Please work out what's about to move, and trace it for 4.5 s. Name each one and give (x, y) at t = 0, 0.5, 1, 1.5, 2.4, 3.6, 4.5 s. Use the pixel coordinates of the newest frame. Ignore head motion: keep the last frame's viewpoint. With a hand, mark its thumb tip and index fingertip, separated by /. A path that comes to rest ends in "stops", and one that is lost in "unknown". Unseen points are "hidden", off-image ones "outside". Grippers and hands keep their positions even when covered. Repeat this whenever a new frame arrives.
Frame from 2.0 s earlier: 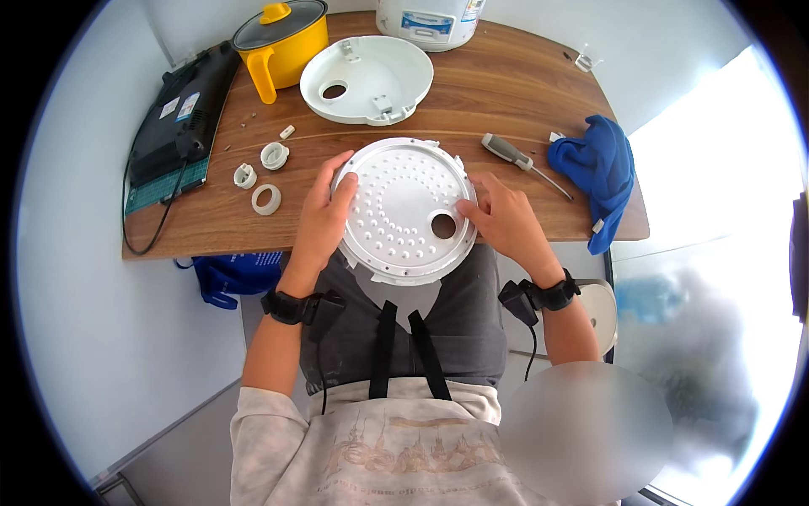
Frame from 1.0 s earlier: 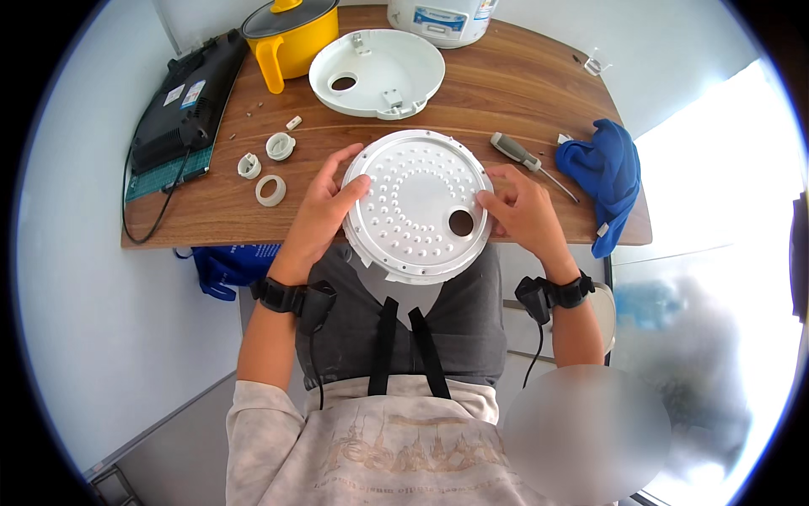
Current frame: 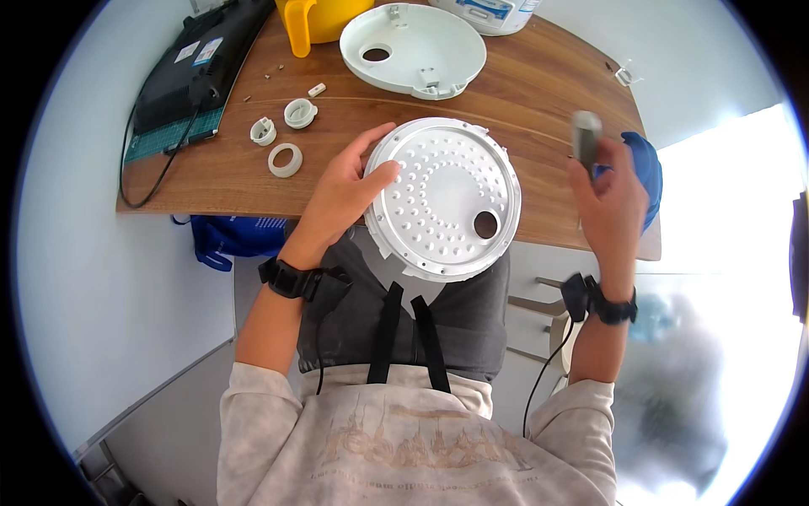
gray-handled screwdriver: (585, 147) (507, 226) (472, 242) (465, 250) (442, 242) (443, 219) (426, 221)
left hand: (399, 167)/(398, 131) (403, 166)/(398, 131) (405, 169)/(399, 131) (404, 169)/(400, 131) (403, 167)/(399, 132) (415, 165)/(407, 133) (419, 166)/(409, 135)
right hand: (581, 169)/(595, 151) (515, 245)/(549, 204) (484, 271)/(516, 233) (485, 276)/(504, 245) (462, 255)/(484, 208) (459, 212)/(500, 194) (432, 211)/(450, 183)

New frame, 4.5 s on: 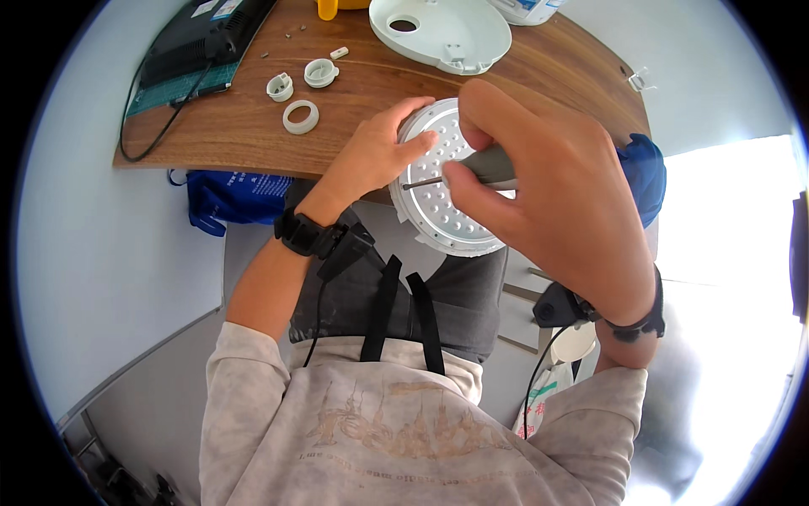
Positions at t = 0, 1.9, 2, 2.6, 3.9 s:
round dimpled metal inner lid: (465, 176) (492, 142) stops
gray-handled screwdriver: (469, 173) (537, 170) (535, 172) (536, 167) (527, 146)
left hand: (436, 136)/(426, 107) (442, 173)/(451, 157) stops
right hand: (462, 173)/(485, 145) (567, 169)/(580, 157) (565, 168)/(578, 157) (566, 153)/(579, 153) (539, 144)/(563, 124)

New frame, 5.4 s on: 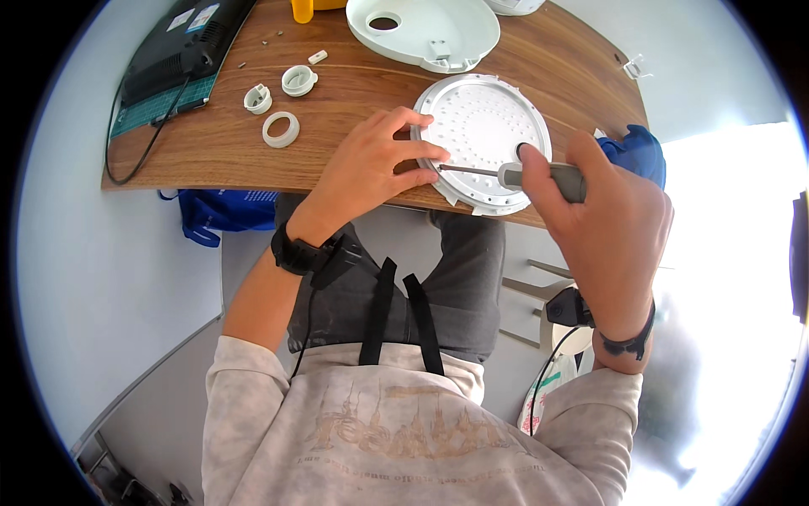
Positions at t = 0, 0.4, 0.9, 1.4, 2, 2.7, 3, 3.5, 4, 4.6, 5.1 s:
gray-handled screwdriver: (513, 176) (526, 166) (517, 152) (542, 168) (522, 187) (495, 185) (481, 159) (494, 156) (496, 153) (495, 143) (506, 152)
right hand: (525, 162)/(572, 184) (544, 157)/(571, 138) (550, 163)/(566, 132) (564, 186)/(583, 161) (526, 200)/(569, 187) (475, 216)/(526, 179) (450, 159)/(490, 139) (481, 150)/(514, 133) (501, 156)/(521, 126) (504, 129)/(527, 106) (508, 135)/(553, 129)

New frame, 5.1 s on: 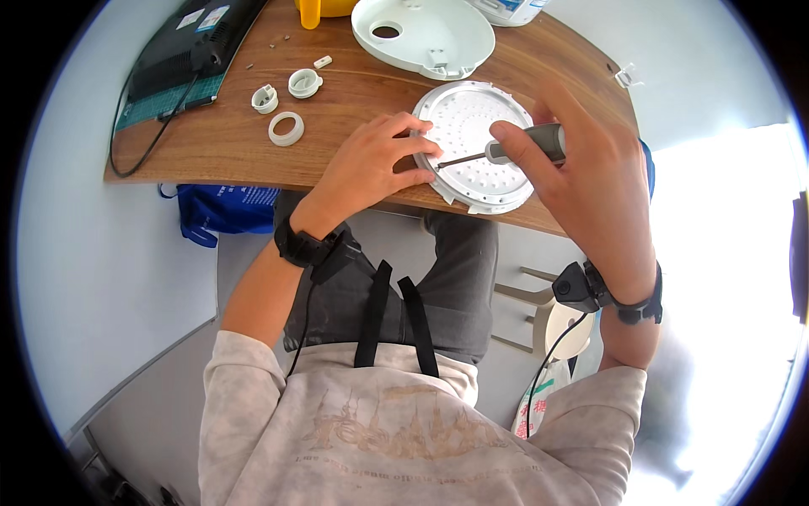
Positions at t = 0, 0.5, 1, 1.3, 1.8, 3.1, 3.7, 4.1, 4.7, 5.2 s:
gray-handled screwdriver: (499, 152) (510, 193) (474, 150) (481, 166) (485, 168) (465, 168) (494, 154) (515, 145) (525, 172) (587, 205)
right hand: (501, 136)/(543, 131) (513, 185)/(569, 216) (448, 134)/(512, 157) (464, 154)/(518, 172) (490, 176)/(511, 149) (456, 186)/(470, 157) (495, 154)/(520, 141) (525, 128)/(551, 113) (548, 182)/(568, 159) (578, 208)/(577, 198)

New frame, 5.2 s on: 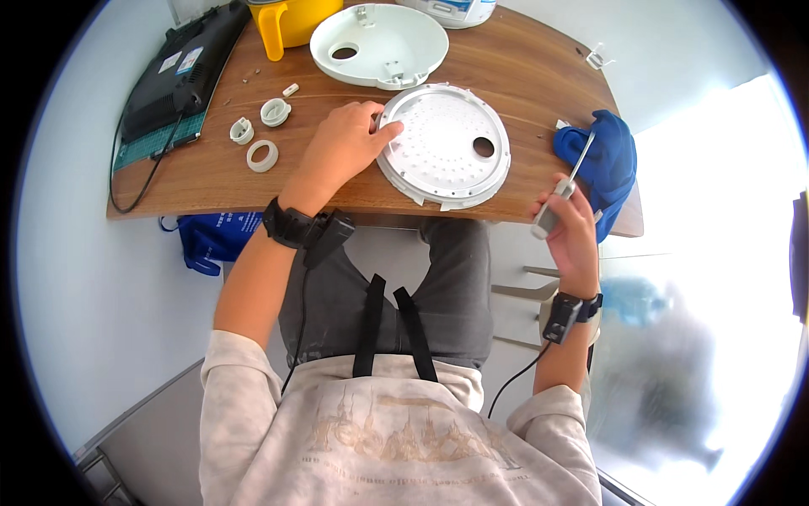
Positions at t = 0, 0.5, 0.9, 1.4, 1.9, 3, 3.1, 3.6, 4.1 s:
round dimpled metal inner lid: (442, 145) (446, 150) (462, 152) (461, 152) (459, 154) (456, 161) (456, 160) (451, 157) (458, 150)
gray-handled screwdriver: (564, 188) (530, 178) (545, 186) (542, 188) (543, 185) (541, 185) (540, 185) (536, 172) (544, 168)
left hand: (397, 129)/(382, 115) (398, 135)/(390, 112) (411, 136)/(403, 115) (410, 138)/(402, 119) (405, 145)/(396, 124) (403, 141)/(409, 122) (403, 142)/(410, 127) (423, 200)/(431, 193) (434, 204)/(439, 192)
right hand: (554, 193)/(553, 184) (504, 175)/(509, 155) (514, 180)/(525, 154) (517, 175)/(525, 151) (518, 168)/(522, 152) (513, 177)/(523, 158) (512, 176)/(521, 157) (509, 168)/(514, 152) (521, 170)/(537, 148)

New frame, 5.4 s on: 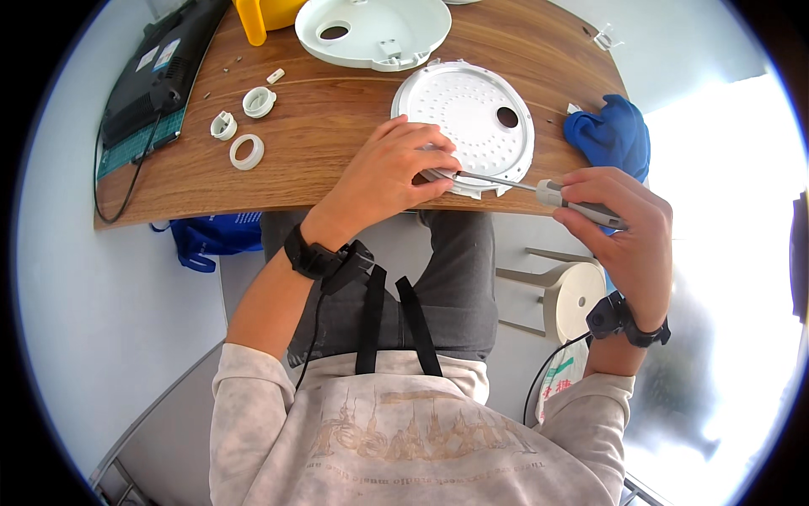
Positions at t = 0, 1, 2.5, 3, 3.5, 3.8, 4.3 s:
gray-handled screwdriver: (549, 192) (518, 159) (500, 159) (503, 160) (489, 196) (503, 197) (521, 174)
right hand: (562, 215)/(574, 197) (541, 114)/(539, 105) (497, 131)/(538, 123) (508, 150)/(538, 133) (482, 205)/(510, 189) (508, 218)/(534, 197) (539, 162)/(565, 152)

